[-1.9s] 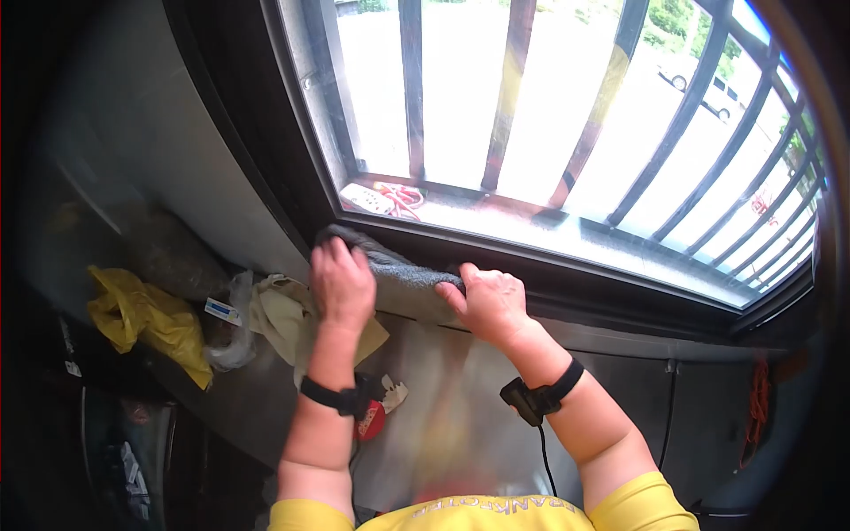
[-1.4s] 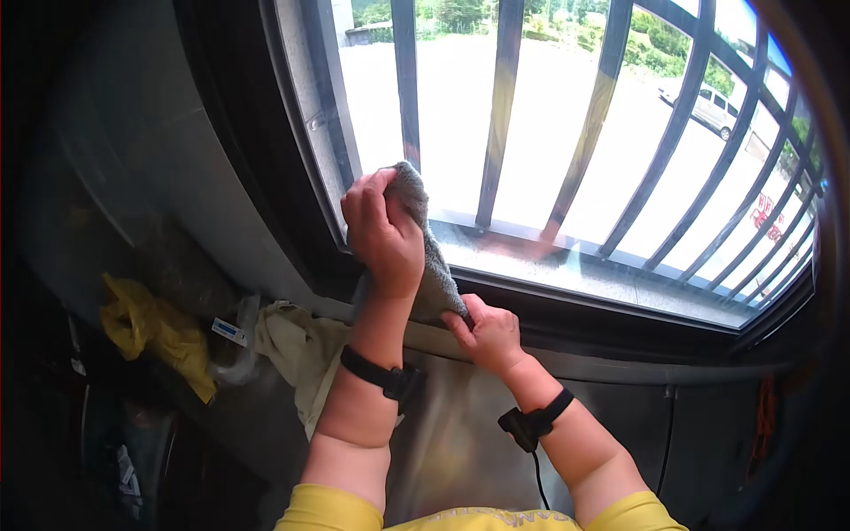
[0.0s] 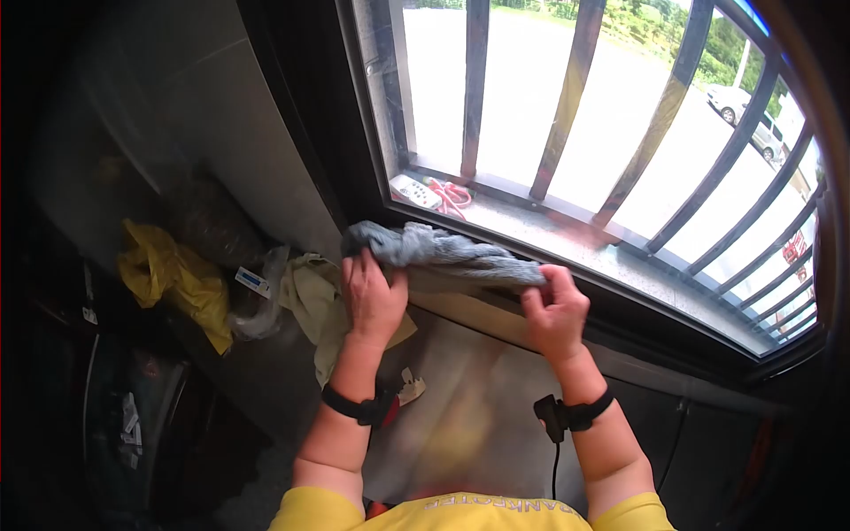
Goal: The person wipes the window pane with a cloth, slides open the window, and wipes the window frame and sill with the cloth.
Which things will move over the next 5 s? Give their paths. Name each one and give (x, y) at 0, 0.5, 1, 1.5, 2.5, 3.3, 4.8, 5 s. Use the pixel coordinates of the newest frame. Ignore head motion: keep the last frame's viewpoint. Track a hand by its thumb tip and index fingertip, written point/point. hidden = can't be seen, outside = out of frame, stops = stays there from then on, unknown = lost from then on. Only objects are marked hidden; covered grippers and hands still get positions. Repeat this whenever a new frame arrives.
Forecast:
gray-blue cleaning cloth: (445, 255) (513, 293) (459, 285) (455, 285) (537, 328) (672, 385) stops
left hand: (397, 264)/(376, 247) (419, 279)/(410, 274) (390, 254)/(389, 232) (381, 262)/(361, 242) (511, 321)/(478, 295) (657, 359)/(651, 347) stops
right hand: (528, 285)/(538, 271) (608, 313)/(613, 303) (552, 311)/(560, 298) (551, 312)/(558, 299) (598, 321)/(603, 310) (695, 402)/(704, 387) (713, 374)/(716, 380) (708, 383)/(710, 380)

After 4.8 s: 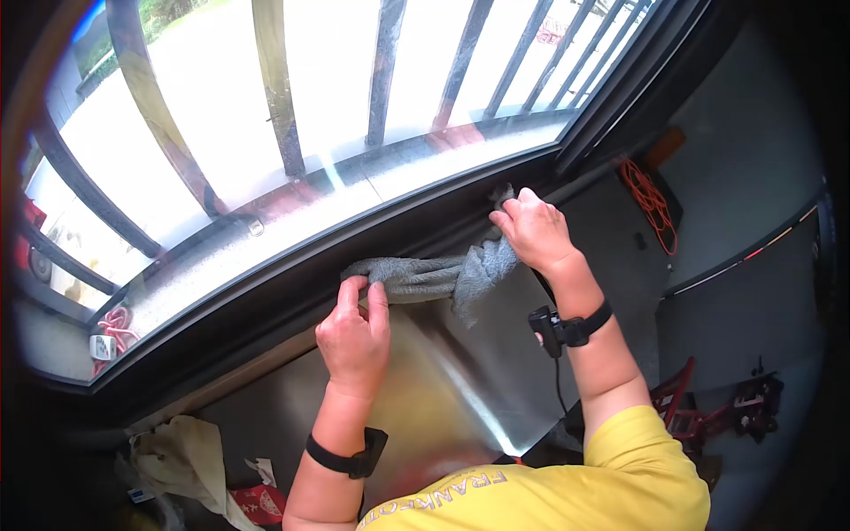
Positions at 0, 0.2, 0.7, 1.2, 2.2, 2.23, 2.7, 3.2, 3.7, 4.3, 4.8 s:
gray-blue cleaning cloth: (445, 276) (445, 279) (370, 291) (313, 326) (397, 337) (399, 331) (132, 294) (297, 323) (336, 366) (339, 372) (349, 379)
left hand: (378, 286)/(367, 285) (378, 287)/(368, 284) (385, 310)/(361, 286) (324, 335)/(301, 307) (364, 390)/(353, 345) (351, 388)/(339, 347) (280, 417)/(270, 404) (286, 432)/(278, 423) (303, 429)/(299, 394) (303, 416)/(295, 378) (319, 393)/(325, 371)
right hand: (499, 216)/(512, 216) (501, 231)/(503, 223) (392, 295)/(392, 287) (327, 321)/(312, 317) (408, 327)/(409, 289) (416, 317)/(420, 278) (141, 248)/(102, 213) (349, 272)/(304, 227) (388, 321)/(356, 286) (386, 360)/(356, 348) (379, 380)/(350, 357)

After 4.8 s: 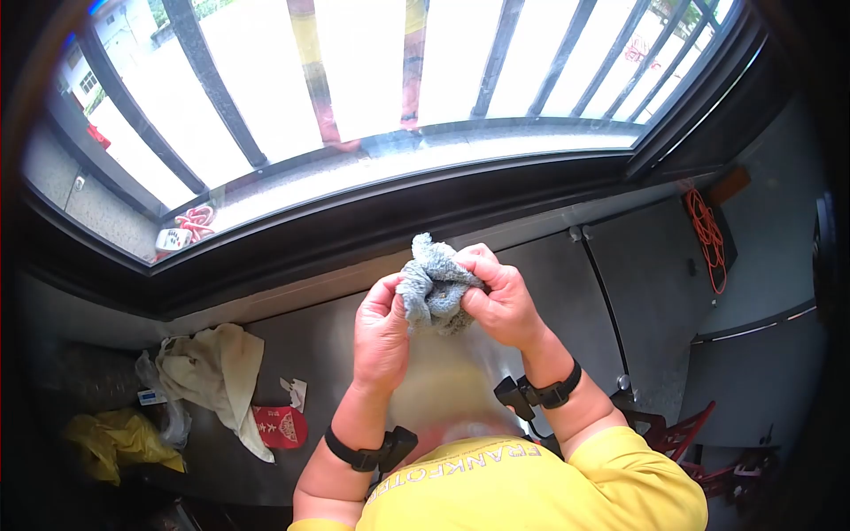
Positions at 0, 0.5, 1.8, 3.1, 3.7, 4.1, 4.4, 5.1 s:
gray-blue cleaning cloth: (436, 285) (431, 293) (435, 318) (447, 346) (439, 348) (452, 338) (454, 334) (448, 320)
left hand: (408, 290)/(415, 276) (401, 293)/(414, 268) (351, 305)/(420, 288) (445, 334)/(445, 329) (414, 317)/(423, 338) (409, 324)/(435, 327) (415, 335)/(439, 332) (436, 348)/(451, 336)
right hand: (460, 293)/(442, 266) (464, 289)/(442, 256) (455, 336)/(445, 324) (460, 320)/(453, 329) (459, 323)/(451, 332) (476, 310)/(465, 316) (477, 315)/(474, 306) (455, 349)/(455, 335)

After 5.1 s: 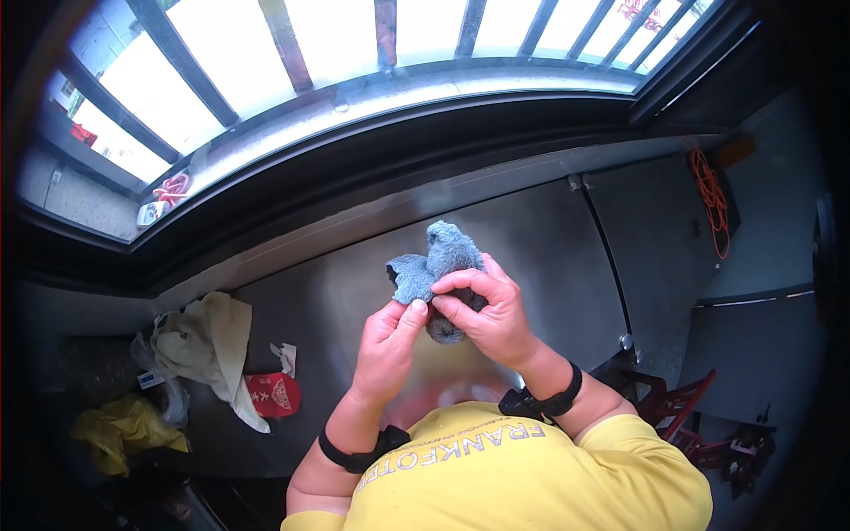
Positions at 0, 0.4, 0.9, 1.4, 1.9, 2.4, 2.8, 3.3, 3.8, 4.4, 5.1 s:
gray-blue cleaning cloth: (438, 272) (424, 301) (419, 308) stops
black-framed sliding window pane: (339, 50) (339, 50) (234, 17) (226, 3) outside hidden hidden hidden hidden outside (711, 26)
left hand: (418, 302)/(436, 288) (381, 309)/(389, 307) (140, 259)/(104, 262) (211, 216)/(151, 213) (282, 253)/(241, 213) (240, 376)/(229, 366) (243, 368)/(232, 361) stops
right hand: (441, 303)/(440, 287) (451, 295)/(450, 288) (411, 285)/(412, 279) (366, 273)/(370, 266) (117, 287)/(107, 285) (153, 132)/(158, 123) (188, 117)/(194, 110) (204, 148)/(199, 136) (314, 133)/(317, 109) (499, 87)/(480, 65) (618, 87)/(619, 61)

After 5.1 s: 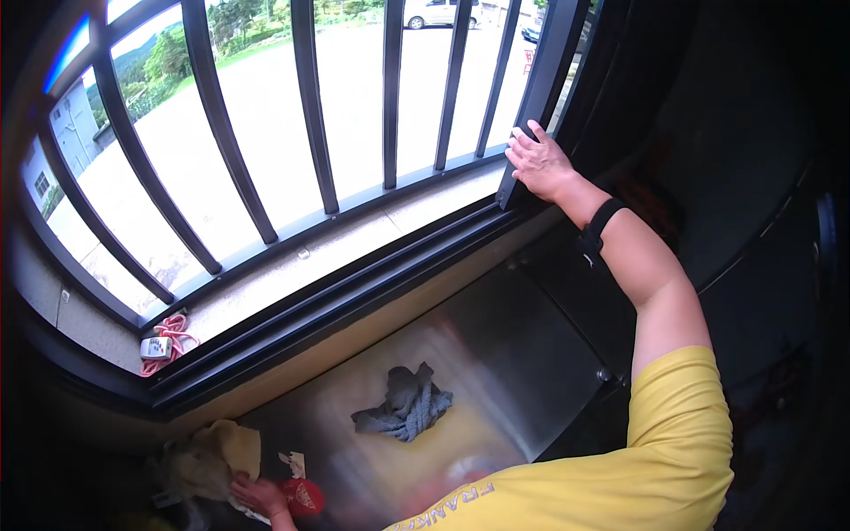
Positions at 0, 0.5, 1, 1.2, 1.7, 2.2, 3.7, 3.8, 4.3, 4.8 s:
gray-blue cleaning cloth: (405, 405) (405, 405) (405, 405) (405, 405) (401, 360) (506, 166) (230, 292) (207, 298) (282, 267) (333, 229)
black-framed sliding window pane: (574, 80) (592, 88) (590, 99) (578, 93) (578, 93) (578, 93) hidden hidden hidden hidden
left hand: (255, 481)/(243, 476) (248, 478)/(238, 474) (327, 439)/(320, 430) (335, 430)/(329, 424) (338, 428)/(332, 425) stops
right hand: (515, 173)/(510, 150) (537, 159)/(534, 138) (539, 158)/(540, 140) (498, 222)/(490, 207) (422, 357)/(407, 343) (509, 154)/(511, 150) (208, 298)/(212, 291) (176, 290)/(177, 279) (274, 281)/(270, 272) (318, 259)/(300, 232)

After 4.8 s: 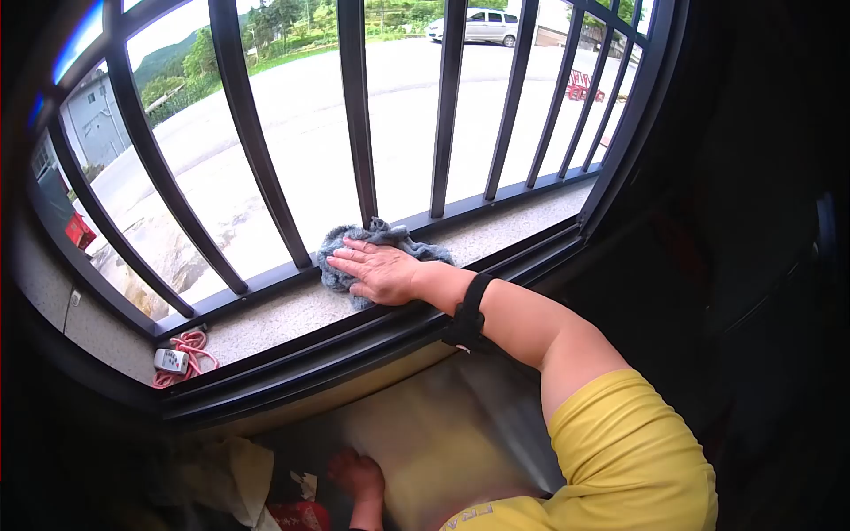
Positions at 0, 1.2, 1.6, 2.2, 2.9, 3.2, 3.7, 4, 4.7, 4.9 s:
gray-blue cleaning cloth: (372, 258) (400, 264) (155, 353) (149, 355) (73, 333) (167, 371) (151, 390) hidden (75, 295) (160, 361)
white power strip with red cord: (174, 360) (174, 360) (174, 360) hidden hidden (195, 356) hidden hidden hidden (197, 359)
right hand: (353, 291)/(336, 259) (378, 247)/(375, 262) (113, 331)/(112, 311) (99, 322)/(101, 305) (54, 356)/(37, 329) (162, 409)/(145, 391) (110, 363)/(120, 358) unknown

